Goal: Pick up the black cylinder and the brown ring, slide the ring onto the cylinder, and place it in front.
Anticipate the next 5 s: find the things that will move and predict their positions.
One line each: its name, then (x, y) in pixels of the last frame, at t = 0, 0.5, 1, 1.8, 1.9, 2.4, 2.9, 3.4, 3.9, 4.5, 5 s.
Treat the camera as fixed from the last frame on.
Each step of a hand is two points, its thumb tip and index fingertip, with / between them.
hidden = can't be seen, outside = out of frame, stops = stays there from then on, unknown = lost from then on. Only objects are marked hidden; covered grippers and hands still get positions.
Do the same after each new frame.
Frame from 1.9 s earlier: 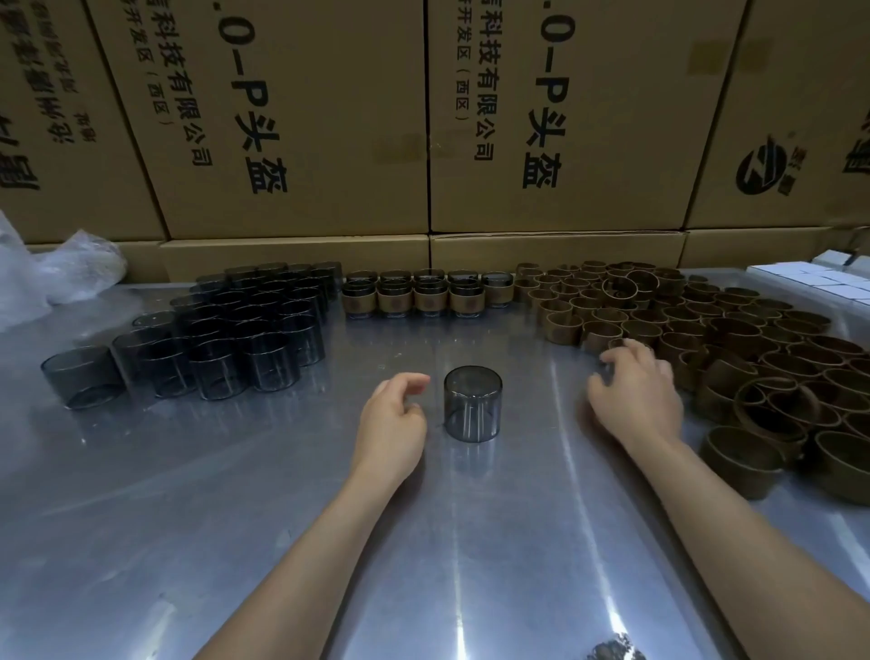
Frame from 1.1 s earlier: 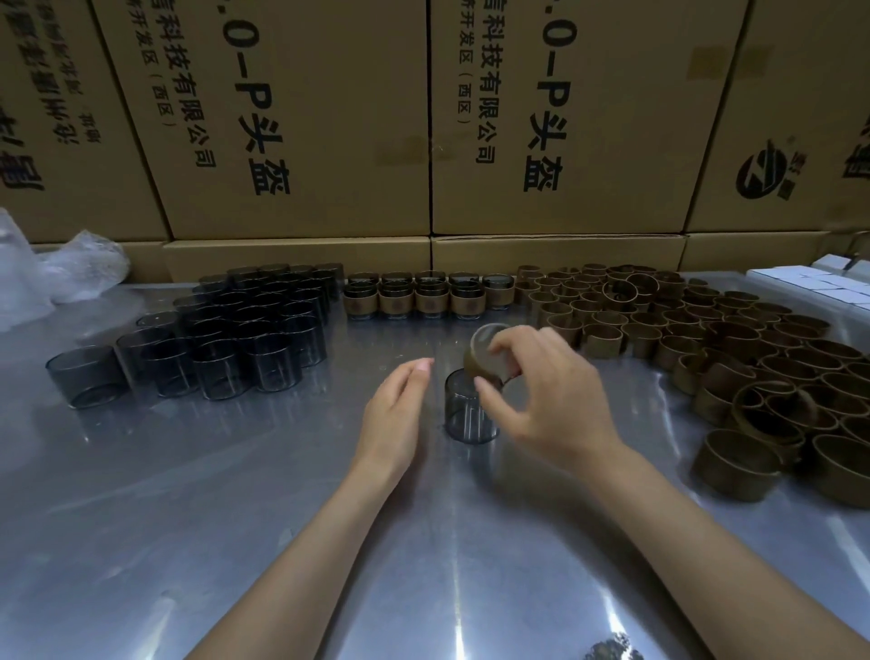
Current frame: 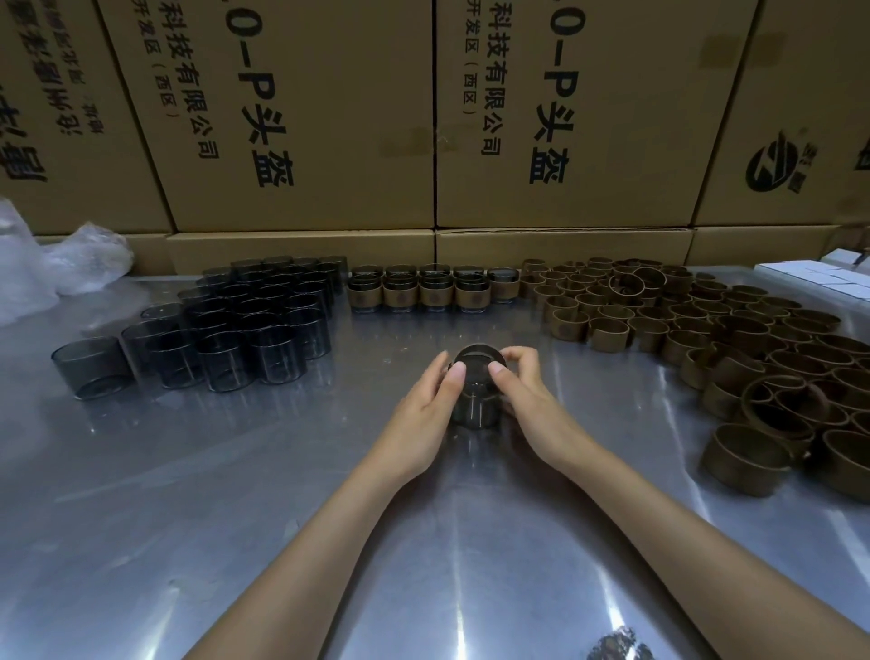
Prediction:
smoky black glass cylinder: (476, 397) (478, 396) (472, 384) (483, 363) (485, 362) (466, 402) (472, 381) (501, 316) (506, 296) stops
brown ring sleeve: (477, 370) (478, 360) (473, 361) (483, 371) (485, 371) (466, 397) (470, 385) (500, 320) (505, 299) stops
left hand: (461, 363)/(458, 345) (453, 353)/(476, 358) (446, 344)/(467, 360) (455, 340)/(490, 361) (457, 345)/(498, 355) (441, 335)/(456, 383) (411, 351)/(418, 338) (383, 315)/(380, 300) (386, 308)/(367, 279) (367, 330)/(375, 303) (320, 374)/(323, 351)
right hand: (489, 360)/(485, 355) (488, 350)/(479, 355) (494, 343)/(483, 341) (523, 344)/(469, 355) (530, 345)/(469, 353) (476, 350)/(472, 385) (461, 385)/(487, 376) (494, 319)/(517, 297) (501, 303)/(537, 284) (502, 318)/(518, 299) (502, 390)/(503, 385)

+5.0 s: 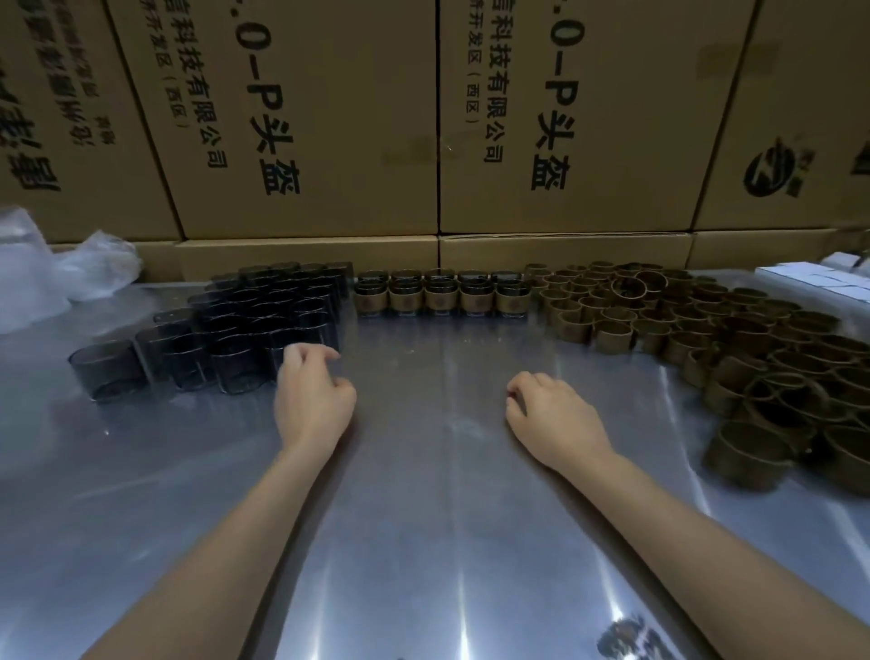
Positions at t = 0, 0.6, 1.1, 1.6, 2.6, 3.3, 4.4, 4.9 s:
smoky black glass cylinder: (290, 354) (350, 364) (493, 391) (499, 405) (499, 405) (502, 410) (499, 401) (501, 387)
brown ring sleeve: (613, 336) (613, 336) (613, 336) (613, 336) (555, 337) (500, 370) (501, 376) (500, 380)
left hand: (331, 375)/(333, 352) (366, 371)/(358, 363) (473, 377)/(480, 384) (442, 401)/(463, 367) (440, 385)/(459, 379) (492, 368)/(513, 360) (478, 366)/(507, 372) (478, 375)/(474, 348)
right hand: (509, 389)/(509, 385) (507, 410)/(507, 395) (478, 415)/(505, 383) (523, 355)/(535, 351) (553, 355)/(563, 342) (516, 370)/(521, 334) (524, 377)/(511, 355) (520, 378)/(490, 376)

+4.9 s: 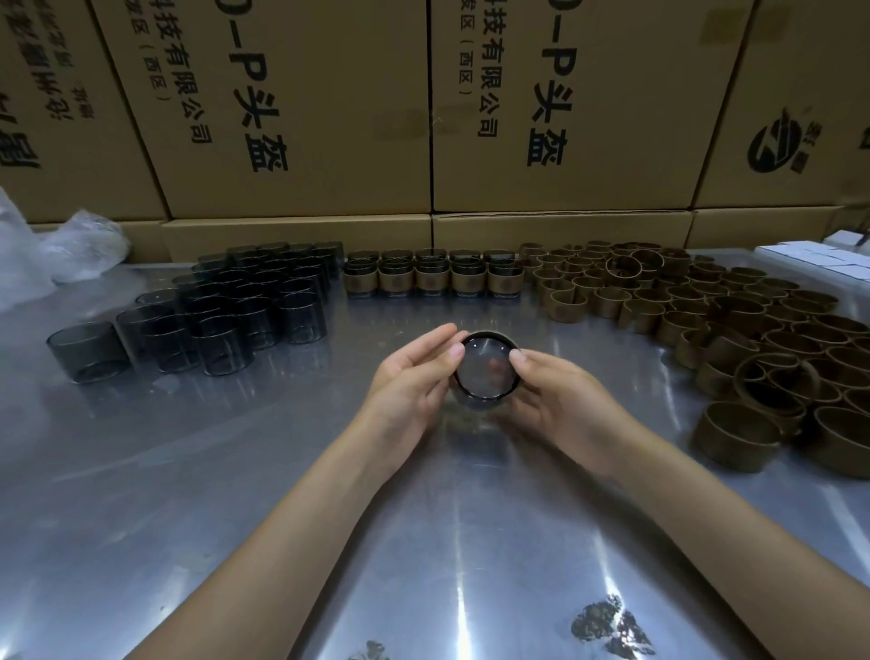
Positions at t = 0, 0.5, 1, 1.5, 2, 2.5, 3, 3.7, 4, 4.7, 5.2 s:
smoky black glass cylinder: (485, 369) (489, 370) (505, 374) (493, 397) (512, 415) (497, 401) (389, 326) (360, 288) stops
brown ring sleeve: (485, 362) (488, 366) (505, 374) (490, 394) (510, 399) (495, 399) (390, 331) (362, 292) stops
left hand: (461, 356)/(459, 329) (469, 349)/(495, 364) (466, 332)/(512, 356) (519, 413)/(482, 394) (479, 335)/(494, 402) (538, 405)/(504, 359) (411, 331)/(368, 299) (372, 295)/(337, 282) (367, 295)/(326, 279) (374, 315)/(332, 285) (278, 359)/(251, 314)
right hand: (503, 359)/(474, 358) (515, 356)/(474, 372) (544, 323)/(479, 361) (511, 335)/(499, 385) (537, 311)/(539, 384) (524, 327)/(509, 385) (503, 332)/(495, 342) (487, 330)/(486, 336) (486, 330)/(486, 335) (489, 328)/(491, 335) (494, 371)/(498, 376)

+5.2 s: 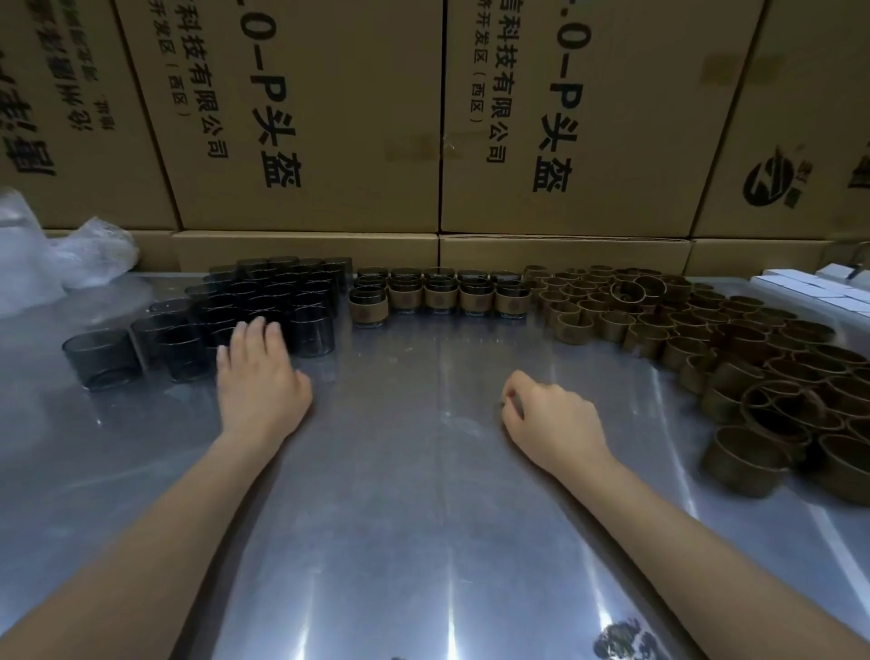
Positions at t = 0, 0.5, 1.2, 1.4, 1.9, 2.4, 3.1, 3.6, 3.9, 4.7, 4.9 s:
smoky black glass cylinder: (234, 346) (313, 360) (480, 378) (508, 375) (497, 398) (497, 398) (497, 398) (502, 400) (498, 400) (505, 390) (504, 383)
brown ring sleeve: (572, 327) (572, 327) (572, 327) (572, 327) (572, 327) (570, 329) (576, 354) (504, 362) (496, 367) (502, 362) (502, 354)
left hand: (293, 371)/(268, 326) (337, 376)/(319, 375) (459, 360)/(467, 365) (469, 378)/(483, 347) (422, 382)/(439, 359) (430, 385)/(451, 374) (434, 377)/(451, 369) (495, 347)/(517, 347) (486, 355)/(501, 367) (484, 345)/(496, 352) (472, 326)/(511, 353)
right hand: (507, 390)/(510, 395) (496, 408)/(501, 410) (476, 394)/(499, 362) (482, 379)/(499, 337) (545, 359)/(550, 350) (547, 340)/(554, 338) (561, 356)/(568, 331) (524, 345)/(496, 338) (506, 353)/(479, 352) (509, 335)/(489, 358) (522, 333)/(491, 349)

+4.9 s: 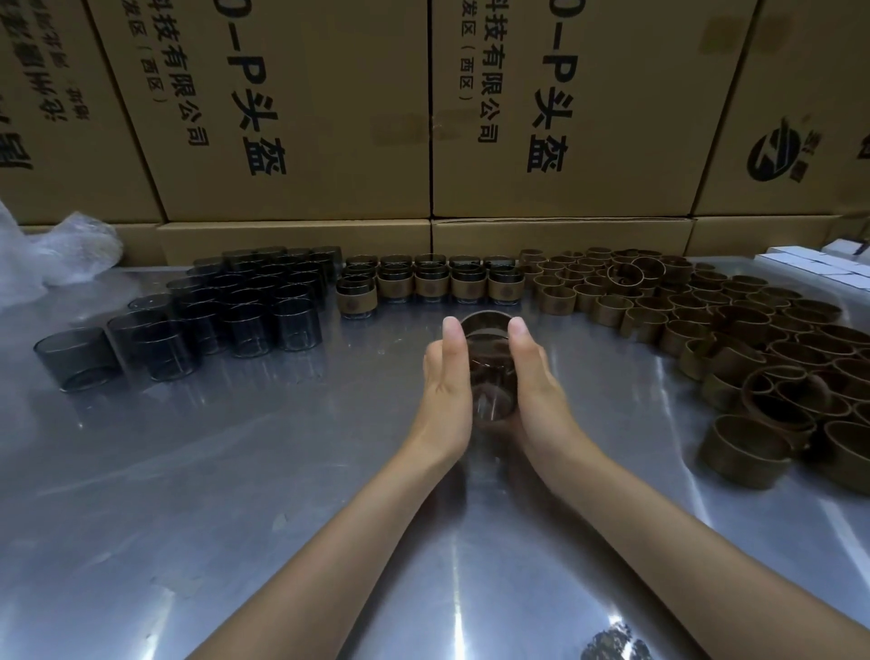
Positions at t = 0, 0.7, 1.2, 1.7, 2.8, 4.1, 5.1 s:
smoky black glass cylinder: (491, 376) (475, 378) (488, 366) (498, 410) (469, 380) (395, 296) (396, 296)
brown ring sleeve: (488, 346) (477, 361) (489, 371) (496, 389) (467, 388) (395, 300) (396, 300)
left hand: (451, 317)/(499, 344) (466, 330)/(465, 338) (472, 344)/(502, 357) (450, 321)/(492, 388) (498, 398)/(465, 376) (380, 314)/(356, 275) (391, 351)/(415, 331)
right hand: (506, 323)/(478, 340) (486, 341)/(452, 387) (514, 336)/(461, 352) (511, 330)/(476, 379) (484, 349)/(489, 369) (398, 304)/(405, 276) (423, 364)/(426, 355)

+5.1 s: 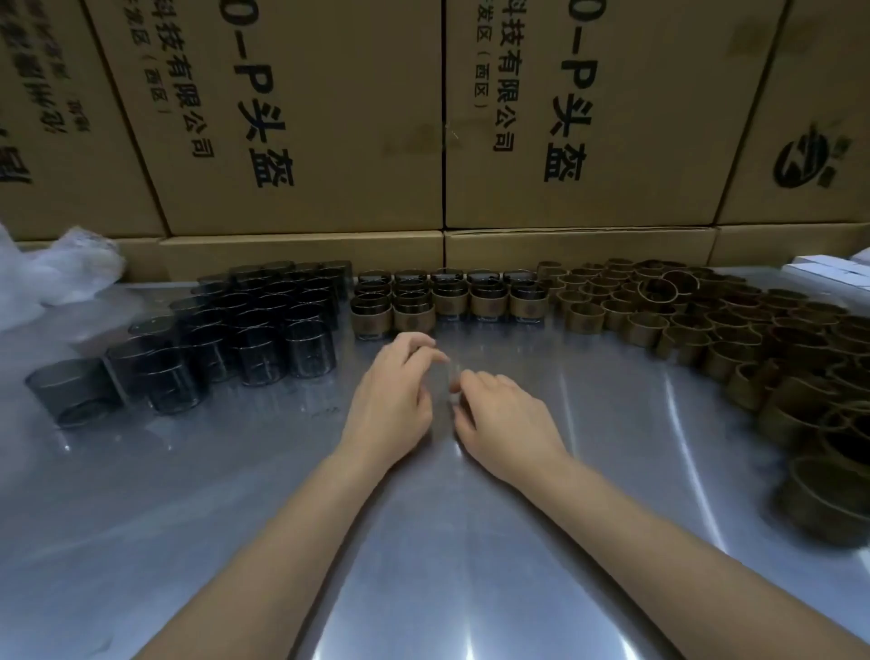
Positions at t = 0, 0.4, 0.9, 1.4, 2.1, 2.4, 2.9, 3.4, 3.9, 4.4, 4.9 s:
smoky black glass cylinder: (170, 381) (165, 368) (201, 385) (499, 425) (523, 423) (530, 420) (530, 420) (535, 434) (551, 465) (552, 470) (537, 454)
brown ring sleeve: (825, 501) (825, 501) (825, 501) (825, 501) (825, 501) (825, 501) (730, 463) (620, 434) (629, 395) (561, 426) (540, 419)
left hand: (416, 380)/(442, 358) (215, 414)/(190, 364) (212, 406)/(193, 387) (516, 431)/(518, 438) (484, 433)/(489, 400) (480, 434)/(494, 413) (507, 443)/(506, 357) (531, 457)/(538, 411) (550, 429)/(542, 397) (546, 410)/(548, 410) (534, 416)/(523, 411)
right hand: (452, 395)/(453, 383) (505, 490)/(499, 466) (502, 477)/(497, 456) (488, 463)/(498, 427) (491, 425)/(534, 376) (623, 395)/(675, 384) (588, 415)/(605, 389) (583, 441)/(583, 386) (670, 329)/(606, 377) (598, 351)/(542, 413) (558, 385)/(544, 405)

